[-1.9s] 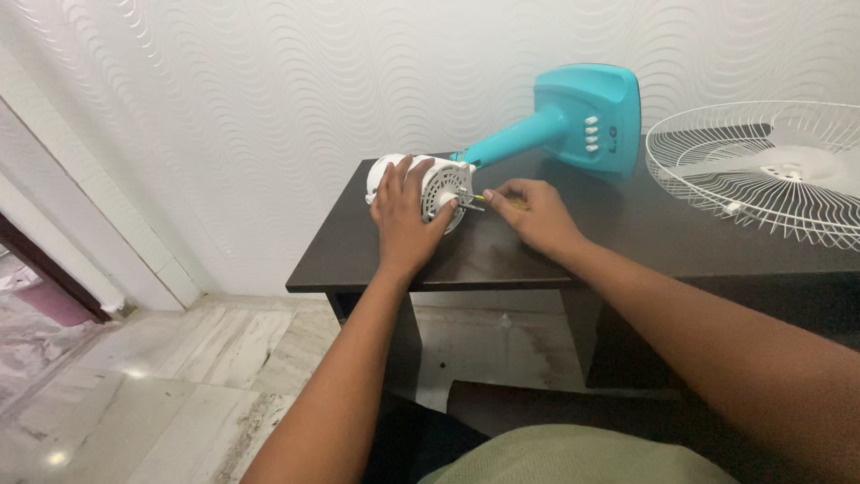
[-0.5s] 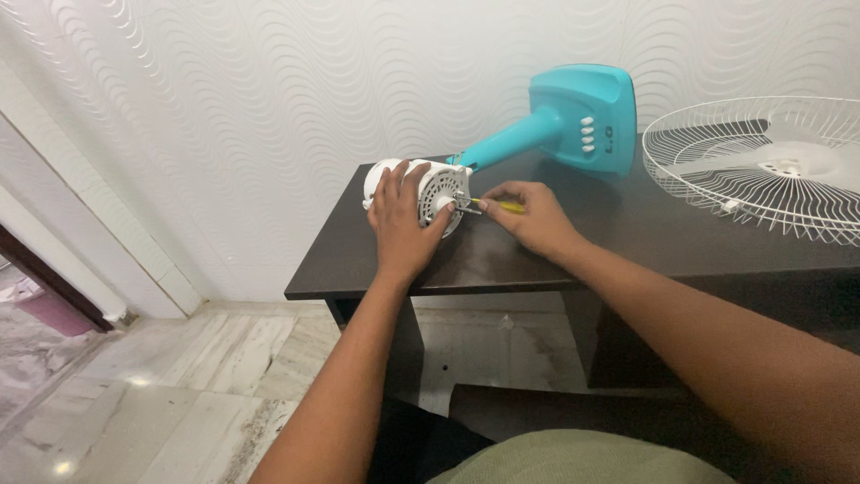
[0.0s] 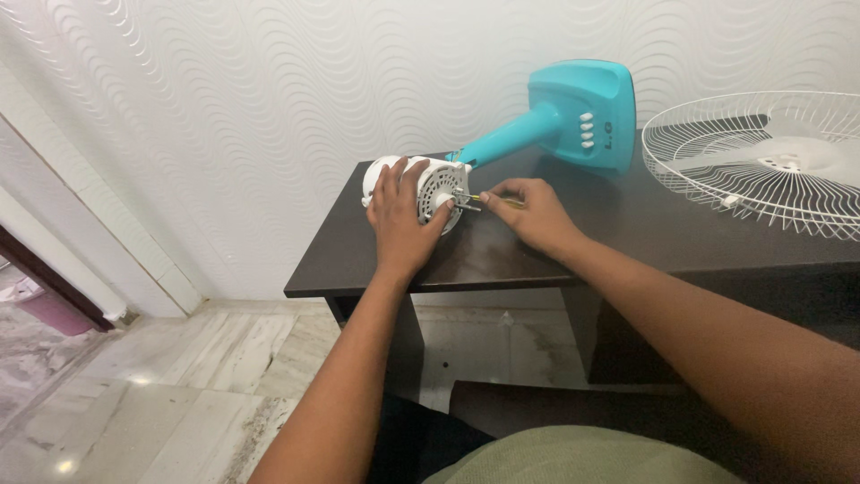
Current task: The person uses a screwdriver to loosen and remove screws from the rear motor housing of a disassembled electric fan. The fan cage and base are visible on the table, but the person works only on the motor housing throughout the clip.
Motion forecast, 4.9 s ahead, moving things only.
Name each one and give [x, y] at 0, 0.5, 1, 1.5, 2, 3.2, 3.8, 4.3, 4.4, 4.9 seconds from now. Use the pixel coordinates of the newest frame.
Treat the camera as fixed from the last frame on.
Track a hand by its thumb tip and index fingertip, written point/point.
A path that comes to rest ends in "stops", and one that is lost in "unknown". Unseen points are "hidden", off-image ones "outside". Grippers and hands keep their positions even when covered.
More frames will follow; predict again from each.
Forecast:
left hand: [451, 207]/[424, 163] [451, 208]/[426, 164] [452, 207]/[425, 164] [452, 207]/[424, 162] [453, 204]/[426, 160] [453, 206]/[427, 162] [454, 207]/[426, 163] [452, 206]/[426, 163] [452, 205]/[425, 163] [456, 138]/[432, 141]

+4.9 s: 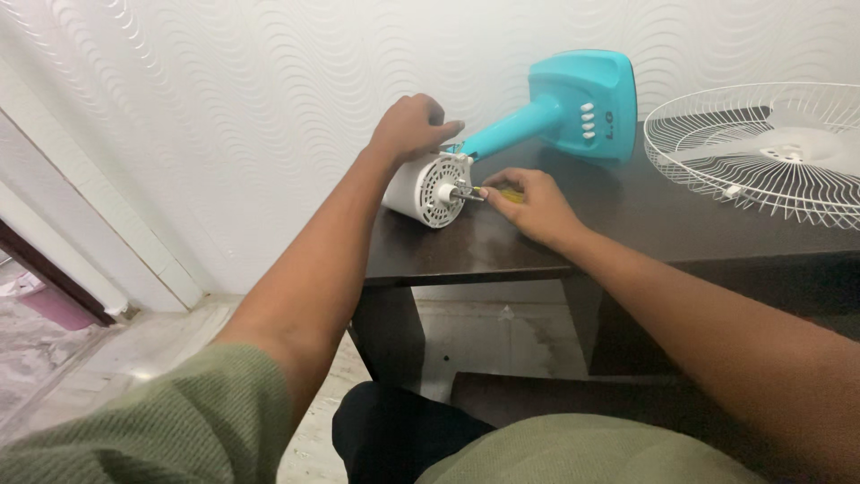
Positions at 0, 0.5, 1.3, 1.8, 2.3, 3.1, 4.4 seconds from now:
left hand: [459, 128]/[435, 131] [457, 136]/[449, 132] stops

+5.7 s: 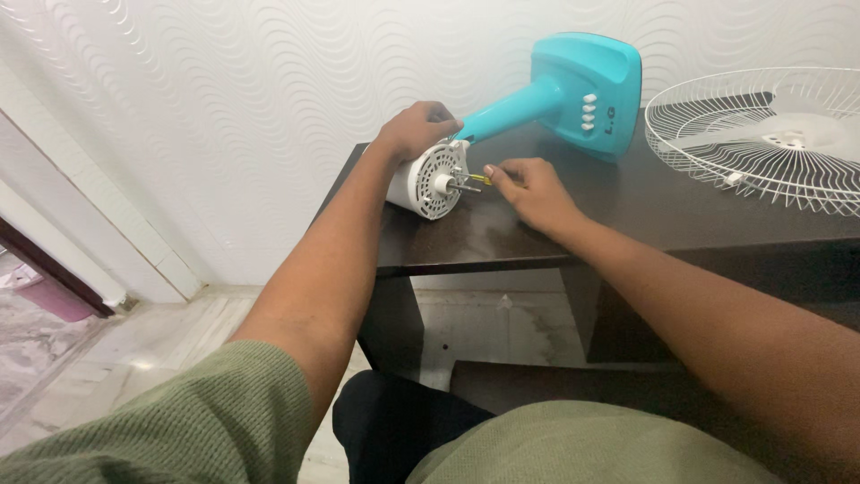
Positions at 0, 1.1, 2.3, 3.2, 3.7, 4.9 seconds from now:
yellow screwdriver: [490, 181] [494, 178] [501, 163] [500, 168] [495, 170] [489, 180]
right hand: [487, 172]/[490, 176] [485, 185]/[485, 173] [502, 158]/[498, 157] [499, 169]/[493, 163] [493, 171]/[489, 162] [485, 176]/[490, 180]

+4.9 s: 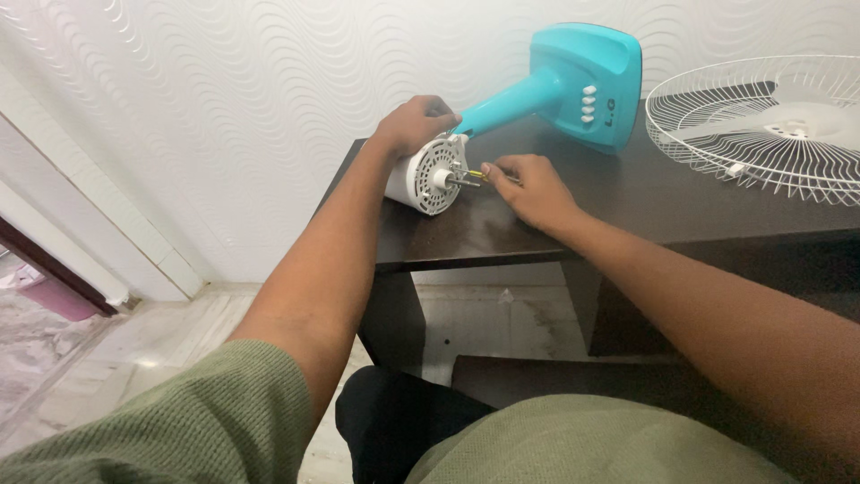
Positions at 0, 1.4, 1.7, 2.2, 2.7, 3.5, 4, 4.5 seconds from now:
yellow screwdriver: [489, 176] [496, 170] [490, 167] [487, 165] [490, 142] [461, 166] [500, 162] [492, 178]
left hand: [456, 122]/[447, 121] [459, 122]/[447, 120] [461, 131]/[446, 111] [464, 132]/[453, 123] [463, 130]/[452, 121] [466, 129]/[456, 121] [464, 130]/[454, 124] [479, 138]/[460, 146]
right hand: [486, 172]/[490, 175] [489, 171]/[487, 165] [485, 158]/[492, 163] [478, 161]/[480, 159] [487, 152]/[480, 134] [459, 178]/[457, 160] [495, 170]/[493, 156] [485, 185]/[481, 172]

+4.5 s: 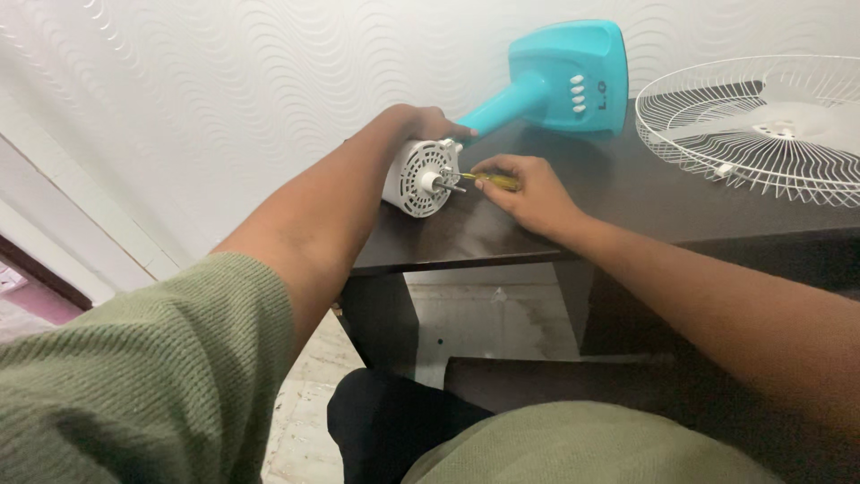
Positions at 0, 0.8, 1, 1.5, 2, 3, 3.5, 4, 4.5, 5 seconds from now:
left hand: [474, 139]/[456, 147] [477, 141]/[449, 150] [477, 141]/[455, 149] [477, 139]/[452, 148] [475, 138]/[450, 150] [467, 180]/[477, 199] [484, 184]/[496, 189] [482, 163]/[499, 165] [479, 167]/[490, 172] [479, 168]/[491, 170]
right hand: [480, 185]/[475, 172] [477, 182]/[482, 178] [476, 192]/[478, 178] [478, 192]/[480, 179] [477, 187]/[477, 175] [483, 176]/[484, 171] [491, 185]/[485, 153] [489, 181]/[494, 149] [512, 180]/[513, 176] [514, 180]/[516, 174]

